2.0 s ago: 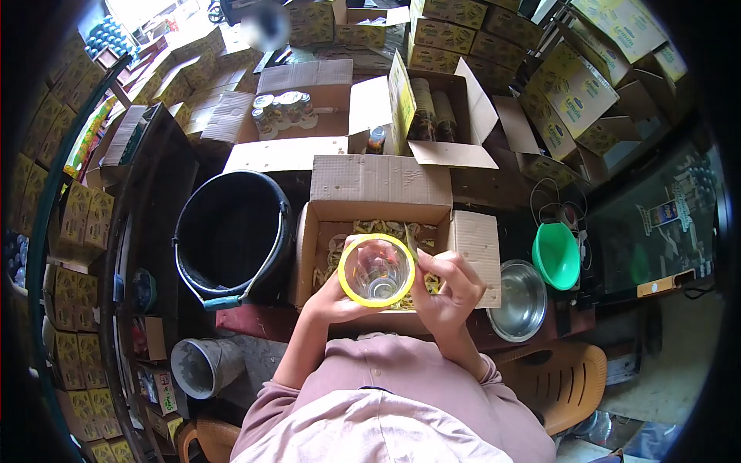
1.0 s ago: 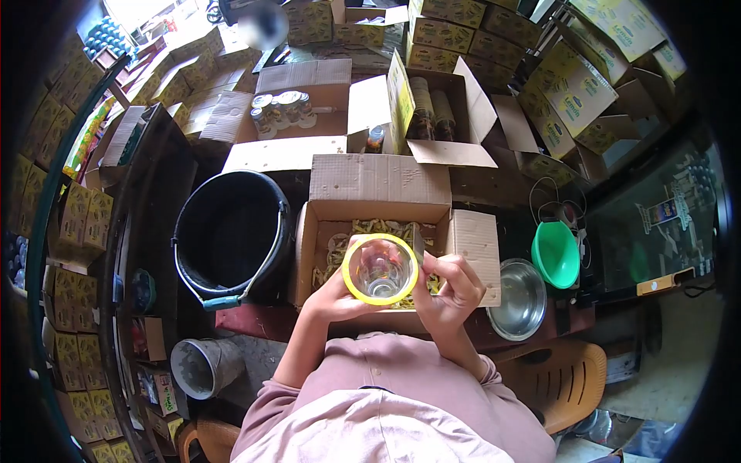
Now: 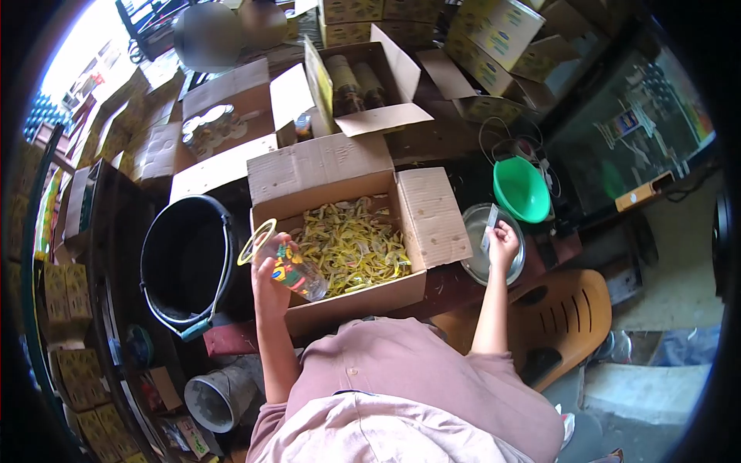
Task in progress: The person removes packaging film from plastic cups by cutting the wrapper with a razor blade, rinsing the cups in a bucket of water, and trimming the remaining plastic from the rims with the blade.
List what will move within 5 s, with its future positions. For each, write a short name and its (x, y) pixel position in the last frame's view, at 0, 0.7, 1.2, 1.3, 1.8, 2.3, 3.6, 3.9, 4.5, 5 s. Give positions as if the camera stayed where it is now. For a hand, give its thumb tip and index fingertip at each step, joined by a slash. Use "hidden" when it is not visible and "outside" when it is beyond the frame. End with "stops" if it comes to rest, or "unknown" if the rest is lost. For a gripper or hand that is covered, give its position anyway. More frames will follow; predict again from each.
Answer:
clear printed plastic cup with yellow rim: (286, 265) (294, 262) (281, 250) (251, 243) (194, 257) (189, 273) (277, 104) (303, 121) (316, 123) (303, 133)
flat metal razor blade: (491, 223) (478, 252) (503, 243) (502, 244) (496, 246) (504, 253) (501, 238) (500, 237) (493, 228) (487, 224)
left hand: (267, 259)/(274, 234) (273, 254)/(284, 232) (257, 239)/(271, 212) (216, 241)/(240, 213) (183, 268)/(186, 247) (173, 274)/(187, 261) (270, 111)/(268, 92) (299, 122)/(303, 108) (319, 128)/(318, 115) (308, 145)/(302, 131)
right hand: (487, 227)/(496, 220) (479, 254)/(480, 251) (505, 247)/(503, 236) (505, 254)/(504, 243) (501, 254)/(505, 238) (500, 256)/(508, 241) (504, 249)/(513, 235) (503, 248)/(511, 235) (497, 239)/(505, 224) (491, 234)/(498, 220)

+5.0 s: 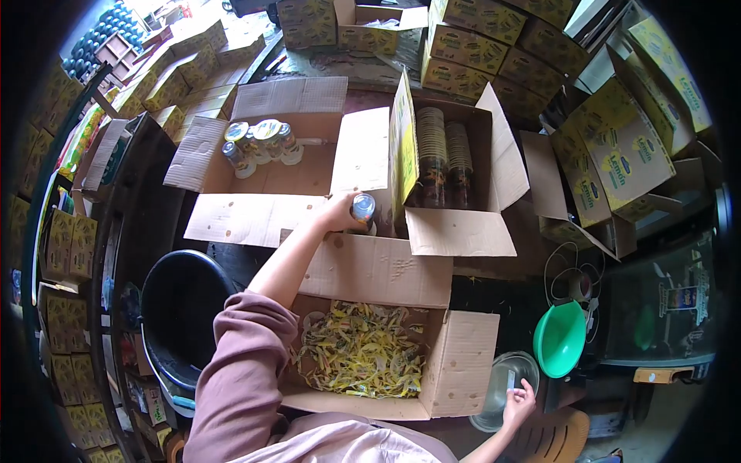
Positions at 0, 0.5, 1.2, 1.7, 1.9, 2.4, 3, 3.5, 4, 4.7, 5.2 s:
flat metal razor blade: (511, 380) (515, 380) (505, 379) (508, 370) (509, 371) (511, 380) (481, 371) (142, 384) (141, 365) (159, 368) (153, 382)
clear printed plastic cup with yellow rim: (288, 142) (288, 142) (288, 142) (289, 155) (280, 162) (179, 130) (151, 337) (165, 349) (163, 355) (171, 352) (169, 362)
sealed plastic cup with yellow lid: (269, 134) (269, 134) (266, 132) (243, 144) stops
yellow lemon-print lid film: hidden hidden hidden hidden hidden (195, 101) (128, 311) (160, 341) (161, 353) (169, 350) (167, 359)
left hand: (363, 230)/(362, 206) (366, 231)/(359, 208) (279, 152)/(284, 126) (282, 150)/(286, 141) (272, 156)/(275, 142) (153, 151)/(175, 143) (149, 348)/(157, 323) (181, 362)/(158, 332) (183, 361)/(150, 340) (189, 359)/(154, 336) (186, 376)/(160, 344)
right hand: (509, 392)/(523, 380) (512, 391)/(527, 381) (506, 387)/(516, 379) (505, 378)/(514, 369) (505, 379)/(514, 370) (509, 391)/(520, 378) (474, 377)/(490, 355) (159, 392)/(139, 380) (162, 379)/(144, 368) (181, 383)/(163, 372) (175, 387)/(156, 387)

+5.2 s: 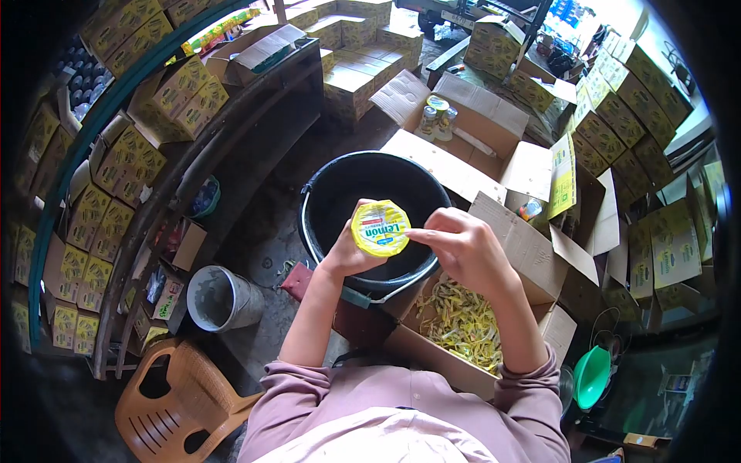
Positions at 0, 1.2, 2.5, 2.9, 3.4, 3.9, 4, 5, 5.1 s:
flat metal razor blade: (398, 233) (402, 230) (472, 287) (483, 293) (487, 294) hidden hidden hidden hidden
clear printed plastic cup with yellow rim: (377, 233) (383, 234) (358, 231) (352, 202) (357, 198) (355, 195) (355, 195) (351, 211) (353, 212)
yellow lemon-print lid film: (381, 228) (387, 230) (381, 241) (375, 219) (381, 214) (378, 211) (378, 211) (374, 203) (377, 204)
left hand: (396, 254)/(386, 209) (399, 256)/(394, 215) (364, 235)/(374, 222) (362, 207)/(367, 202) (367, 200)/(373, 195) (363, 199)/(370, 192) (363, 199)/(370, 191) (375, 223)/(351, 198) (370, 229)/(353, 194)
right hand: (433, 246)/(412, 237) (433, 236)/(414, 233) (479, 297)/(479, 284) (489, 305)/(489, 293) (493, 308)/(495, 292) unknown

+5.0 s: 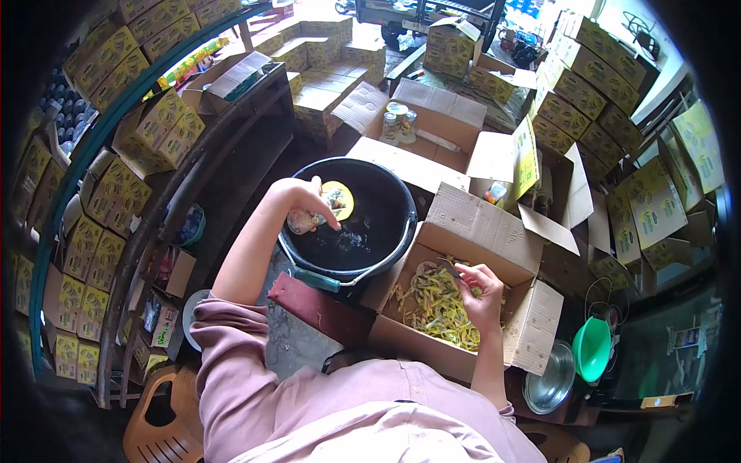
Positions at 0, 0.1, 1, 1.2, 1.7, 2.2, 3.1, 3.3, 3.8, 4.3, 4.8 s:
flat metal razor blade: hidden hidden hidden (453, 270) (456, 271) (457, 269) (459, 268) (460, 268) (437, 230) (400, 215) (395, 207)
clear printed plastic cup with yellow rim: (317, 211) (318, 211) (319, 203) (322, 205) (316, 241) (318, 235) (328, 214) (315, 241) (354, 217) (370, 228) (367, 225)
yellow lemon-print lid film: (337, 201) (339, 202) (340, 195) (344, 197) (329, 248) (330, 239) (339, 212) (325, 246) (360, 183) (380, 218) (376, 215)
left hand: (338, 218)/(318, 200) (334, 223)/(319, 197) (329, 194)/(316, 200) (340, 200)/(315, 194) (329, 235)/(323, 217) (323, 243)/(318, 226) (322, 236)/(318, 216) (322, 245)/(316, 234) (345, 203)/(354, 193) (384, 244)/(365, 209) (374, 244)/(359, 211)

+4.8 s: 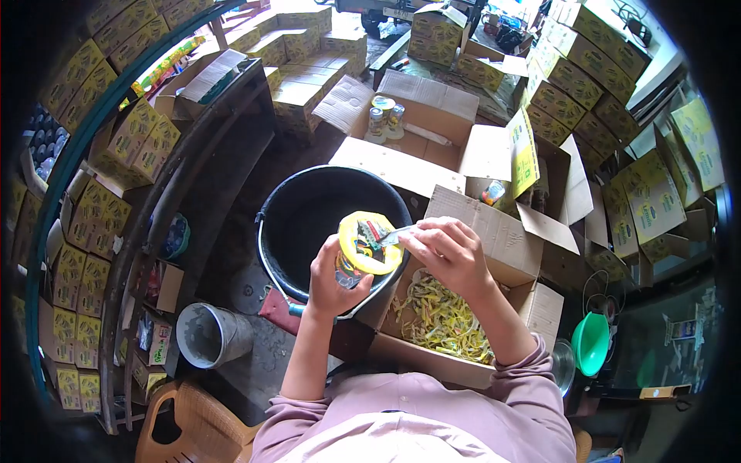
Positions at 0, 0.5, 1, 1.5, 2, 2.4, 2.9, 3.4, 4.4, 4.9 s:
flat metal razor blade: (394, 237) (394, 239) (445, 258) (565, 318) (561, 329) (545, 326) (551, 302) (557, 307) (570, 316) (549, 326)
clear printed plastic cup with yellow rim: (361, 253) (367, 254) (403, 277) (502, 330) (514, 342) (507, 349) (517, 313) (523, 314) (519, 355) (527, 358)
yellow lemon-print lid film: (370, 241) (377, 243) (422, 268) (530, 324) (541, 332) (549, 317) (552, 293) (550, 311) (557, 333) (561, 325)
left hand: (370, 274)/(351, 239) (384, 273)/(360, 238) (413, 301)/(405, 260) (496, 360)/(510, 321) (508, 364)/(525, 330) (497, 361)/(517, 347) (507, 318)/(515, 288) (517, 341)/(528, 301) (507, 382)/(527, 367) (502, 367)/(538, 366)
right hand: (415, 251)/(404, 234) (416, 245)/(409, 215) (456, 273)/(458, 242) (546, 329)/(567, 314) (552, 329)/(579, 318) (546, 324)/(570, 310) (553, 309)/(571, 292) (555, 310)/(583, 293) (552, 330)/(582, 319) (539, 333)/(565, 319)

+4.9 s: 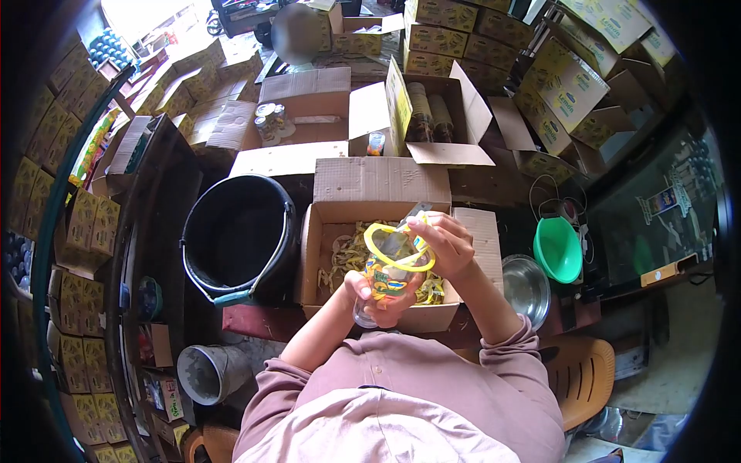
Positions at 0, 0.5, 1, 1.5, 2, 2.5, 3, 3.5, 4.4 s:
flat metal razor blade: (403, 234) (396, 241) (395, 237) (407, 232) (415, 229) (398, 223) (395, 223) (393, 216) (406, 227)
clear printed plastic cup with yellow rim: (389, 274) (386, 276) (388, 280) (373, 286) (353, 234) (347, 227) (355, 229) (361, 234) (358, 243)
left hand: (359, 290)/(413, 280) (353, 284)/(405, 287) (354, 288)/(400, 297) (345, 315)/(393, 289) (374, 261)/(347, 215) (374, 249)/(342, 203) (379, 249)/(345, 206) (380, 258)/(349, 213) (379, 273)/(362, 220)
right hand: (404, 246)/(409, 219) (401, 242)/(408, 227) (404, 233)/(416, 219) (436, 234)/(420, 200) (430, 241)/(422, 224) (396, 235)/(402, 221) (394, 235)/(397, 221) (395, 234)/(397, 218) (402, 245)/(409, 233)

